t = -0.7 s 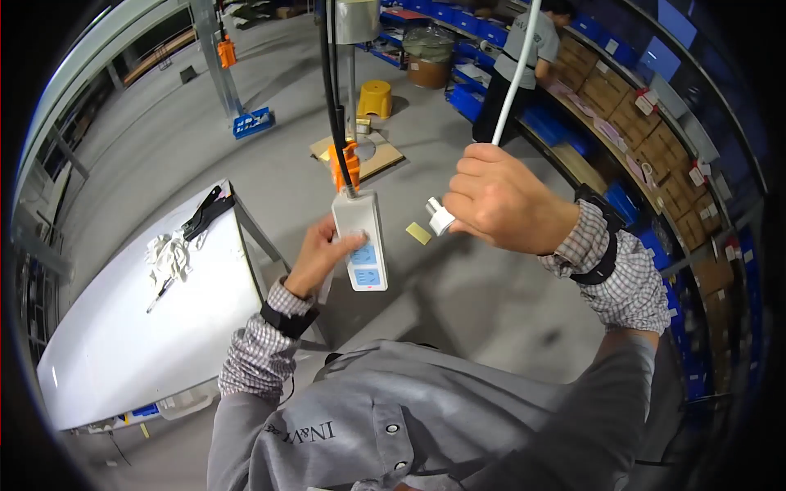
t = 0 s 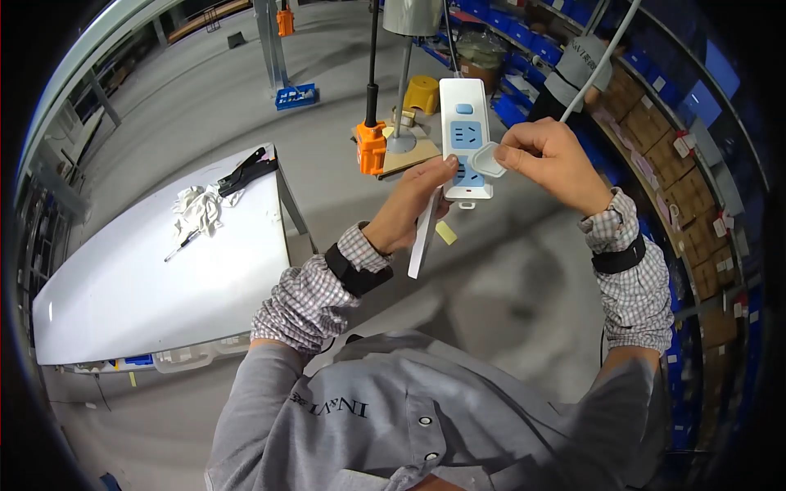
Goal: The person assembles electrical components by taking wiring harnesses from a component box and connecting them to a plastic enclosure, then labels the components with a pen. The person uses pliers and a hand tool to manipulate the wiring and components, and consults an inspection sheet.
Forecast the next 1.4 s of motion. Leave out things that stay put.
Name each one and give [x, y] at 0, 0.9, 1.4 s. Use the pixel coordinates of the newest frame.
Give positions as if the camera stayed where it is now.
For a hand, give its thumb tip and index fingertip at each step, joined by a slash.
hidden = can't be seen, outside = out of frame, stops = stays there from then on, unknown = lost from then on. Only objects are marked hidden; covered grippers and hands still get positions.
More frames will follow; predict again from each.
white power strip with blue sockets: [465, 139] [469, 121] [454, 131]
white plug with cable: [488, 160] [498, 165] [474, 181]
left hand: [454, 159]/[464, 175] [480, 173]/[478, 154] [471, 177]/[467, 165]
right hand: [496, 154]/[509, 161] [499, 162]/[490, 90] [471, 173]/[462, 102]

